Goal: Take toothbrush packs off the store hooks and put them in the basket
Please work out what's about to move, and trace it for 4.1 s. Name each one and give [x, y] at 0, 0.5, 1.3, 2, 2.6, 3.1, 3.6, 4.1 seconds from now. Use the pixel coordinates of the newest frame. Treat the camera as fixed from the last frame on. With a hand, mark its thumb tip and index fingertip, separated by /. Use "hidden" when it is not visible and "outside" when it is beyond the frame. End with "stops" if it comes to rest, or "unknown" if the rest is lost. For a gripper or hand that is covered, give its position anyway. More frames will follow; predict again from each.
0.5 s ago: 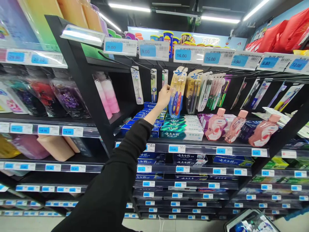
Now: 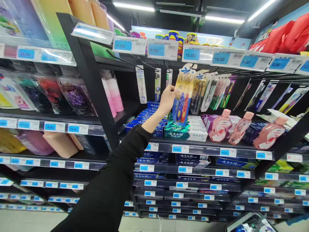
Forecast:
yellow and blue twin toothbrush pack: [183, 95] [183, 101] [198, 159] [202, 136] [199, 128] [203, 129] stops
yellow and blue twin toothbrush pack: hidden hidden [186, 97] [183, 89] [183, 92] [183, 95] [189, 99] [185, 139]
left hand: [178, 90]/[176, 92] [176, 91]/[174, 94] [192, 150]/[191, 153] [181, 96]/[176, 90] [179, 91]/[179, 92] [178, 95]/[177, 95] [182, 97]/[181, 99] [182, 128]/[178, 120]

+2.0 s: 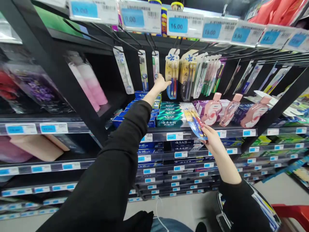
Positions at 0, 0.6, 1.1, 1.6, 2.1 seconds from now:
yellow and blue twin toothbrush pack: [194, 121] [191, 114] [195, 113] stops
yellow and blue twin toothbrush pack: [172, 74] [171, 77] [171, 80] [178, 81] [178, 125]
left hand: [171, 83]/[164, 76] [167, 77]/[167, 78] [166, 80]/[165, 81] [170, 82]/[169, 84] [173, 116]/[169, 108]
right hand: [200, 126]/[198, 125] [197, 121]/[200, 120] [191, 133]/[190, 129] [183, 128]/[185, 122] [187, 135]/[185, 132]

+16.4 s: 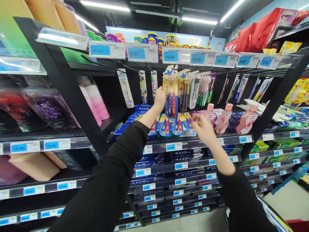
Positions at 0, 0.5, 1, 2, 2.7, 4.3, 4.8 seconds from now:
yellow and blue twin toothbrush pack: [171, 92] [168, 103] [137, 118] [138, 125] [127, 127] [127, 127] [126, 124]
gold and black twin toothbrush pack: [183, 92] [183, 92] [182, 92] hidden [188, 92] [138, 123] [133, 123]
gold and black twin toothbrush pack: hidden hidden hidden hidden [175, 89] [181, 92] [182, 90]
left hand: [166, 88]/[170, 87] [166, 86]/[169, 88] [134, 106]/[134, 105] [137, 118]/[136, 118] [189, 130]/[187, 112] [126, 127]/[122, 130] [126, 127]/[118, 132]
right hand: [193, 122]/[192, 117] [179, 97]/[188, 94] [182, 99]/[187, 95] unknown

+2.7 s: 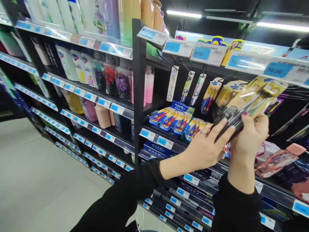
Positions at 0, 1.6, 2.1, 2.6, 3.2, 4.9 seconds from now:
gold and black twin toothbrush pack: [244, 106] [171, 116] [169, 115] stops
gold and black twin toothbrush pack: [226, 98] [228, 103] [228, 101] [227, 105] hidden [179, 119]
left hand: [224, 149]/[231, 129] [161, 115]/[157, 116] [161, 116]/[154, 117] [161, 121]/[158, 117] [201, 152]/[205, 142] [175, 140]/[176, 132]
right hand: [243, 114]/[249, 113] [224, 102]/[222, 103] [223, 106]/[234, 104] [229, 101]/[229, 100] unknown

